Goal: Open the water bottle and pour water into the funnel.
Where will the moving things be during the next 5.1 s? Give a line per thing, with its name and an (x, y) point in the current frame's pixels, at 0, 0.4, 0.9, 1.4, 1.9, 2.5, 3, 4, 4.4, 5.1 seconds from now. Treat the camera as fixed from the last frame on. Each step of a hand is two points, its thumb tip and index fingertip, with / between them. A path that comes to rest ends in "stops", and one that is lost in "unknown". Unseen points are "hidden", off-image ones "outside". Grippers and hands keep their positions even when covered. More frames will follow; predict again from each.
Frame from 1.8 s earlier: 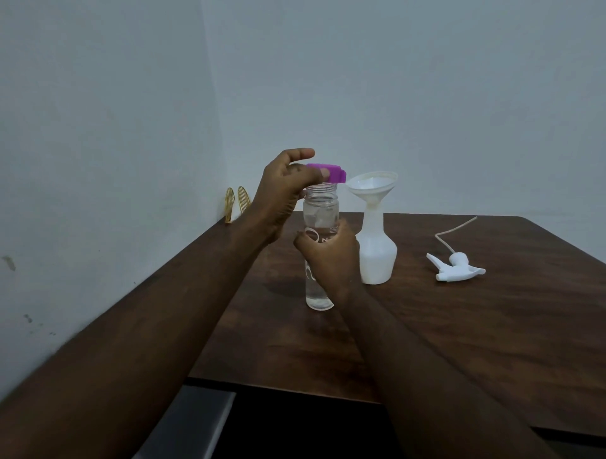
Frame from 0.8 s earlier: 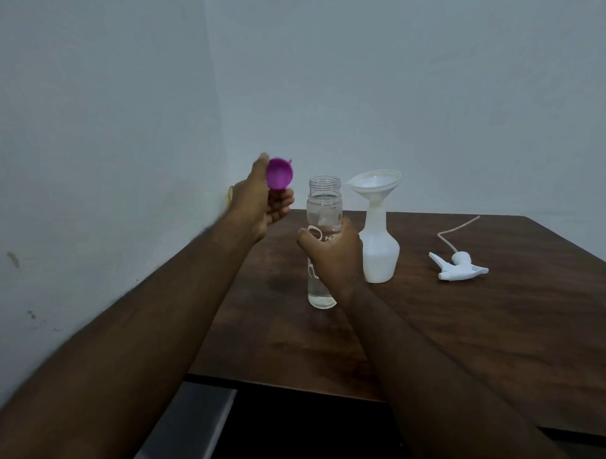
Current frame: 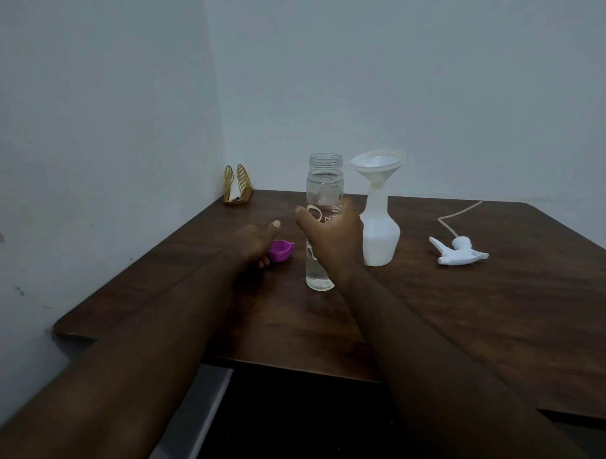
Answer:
clear water bottle: (323, 222) (327, 222) (413, 219) (439, 209) (455, 202) (463, 188) (476, 180) (474, 174) (478, 175) (480, 174)
left hand: (278, 220)/(271, 244) (276, 209)/(276, 232) (340, 147)/(345, 177) (343, 146)/(348, 172) (350, 155)/(354, 163) (352, 152)/(356, 157) (354, 154)/(357, 158) (351, 155)/(353, 160) stops
right hand: (299, 208)/(319, 205) (304, 209)/(325, 196) (385, 203)/(403, 191) (410, 195)/(428, 185) (423, 192)/(444, 178) (425, 186)/(443, 169) (436, 186)/(453, 165) (434, 181)/(446, 158) stops

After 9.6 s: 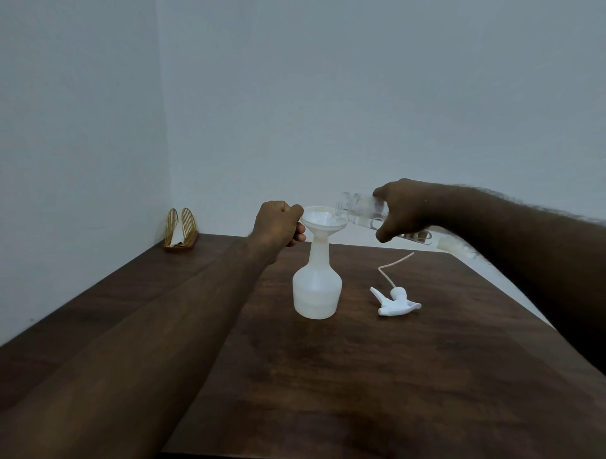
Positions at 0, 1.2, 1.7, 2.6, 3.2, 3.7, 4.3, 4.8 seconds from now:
clear water bottle: (410, 225) (411, 221) (411, 220) (410, 220) (410, 218) (409, 216) stops

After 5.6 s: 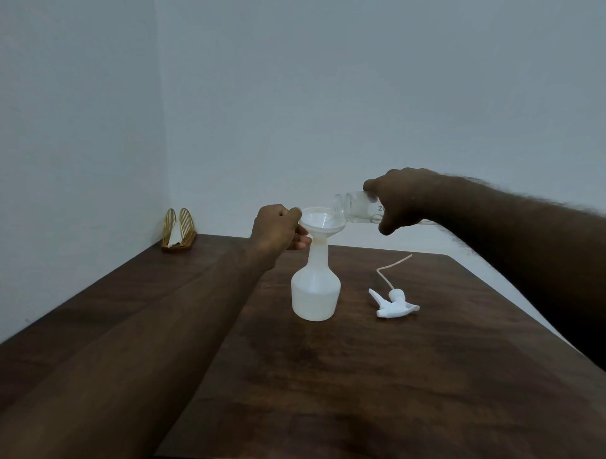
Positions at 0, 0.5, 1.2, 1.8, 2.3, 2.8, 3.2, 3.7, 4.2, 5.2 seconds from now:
clear water bottle: (403, 206) (403, 202) (399, 181) (388, 170) (386, 168) (390, 172) (388, 174) (391, 168) (397, 171) (391, 184)
left hand: (296, 211)/(298, 221) (296, 210)/(300, 225) (292, 213)/(297, 228) (289, 211)/(295, 227) (294, 235)/(294, 238) (287, 204)/(295, 227) (295, 206)/(297, 224) (294, 213)/(296, 225) (293, 213)/(295, 222) (292, 212)/(294, 220)
right hand: (381, 223)/(372, 195) (383, 214)/(369, 188) (380, 205)/(358, 179) (380, 187)/(350, 173) (380, 182)/(350, 170) (383, 187)/(353, 175) (384, 190)/(352, 178) (385, 185)/(364, 165) (394, 187)/(370, 170) (383, 195)/(368, 171)

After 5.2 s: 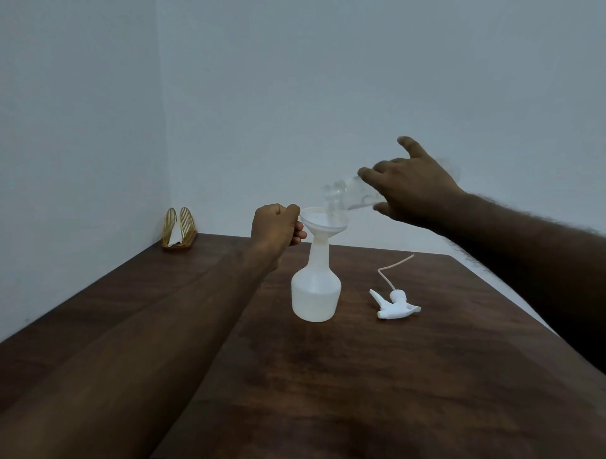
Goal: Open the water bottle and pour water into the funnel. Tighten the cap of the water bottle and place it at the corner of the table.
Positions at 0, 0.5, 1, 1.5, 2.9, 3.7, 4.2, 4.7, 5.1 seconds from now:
clear water bottle: (393, 185) (399, 184) (396, 193) (360, 247) (262, 276) stops
purple bottle cap: hidden hidden hidden hidden (211, 272) (248, 191) (265, 210) (261, 217) (264, 217)
left hand: (293, 213)/(295, 221) (294, 210)/(297, 220) (291, 211)/(296, 221) (282, 207)/(292, 231) (228, 264)/(212, 255) (241, 169)/(237, 174) (287, 254)/(245, 211) (279, 255)/(266, 231) (284, 255)/(269, 237)
right hand: (384, 196)/(369, 172) (391, 197)/(372, 178) (381, 206)/(381, 179) (339, 235)/(364, 222) (253, 274)/(285, 252) (255, 175)/(256, 185) (267, 201)/(265, 194) (260, 214)/(260, 206) (256, 209)/(270, 213)

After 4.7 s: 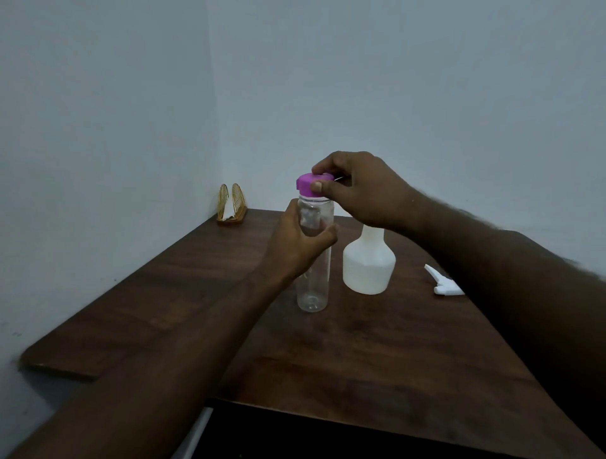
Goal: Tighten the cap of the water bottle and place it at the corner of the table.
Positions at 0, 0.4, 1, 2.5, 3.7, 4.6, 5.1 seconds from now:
right hand: (313, 182)/(312, 174) (310, 176)/(324, 181) (311, 187)/(304, 176) (322, 187)/(294, 175) (288, 151)/(348, 164) (308, 184)/(289, 172) (311, 190)/(293, 189)

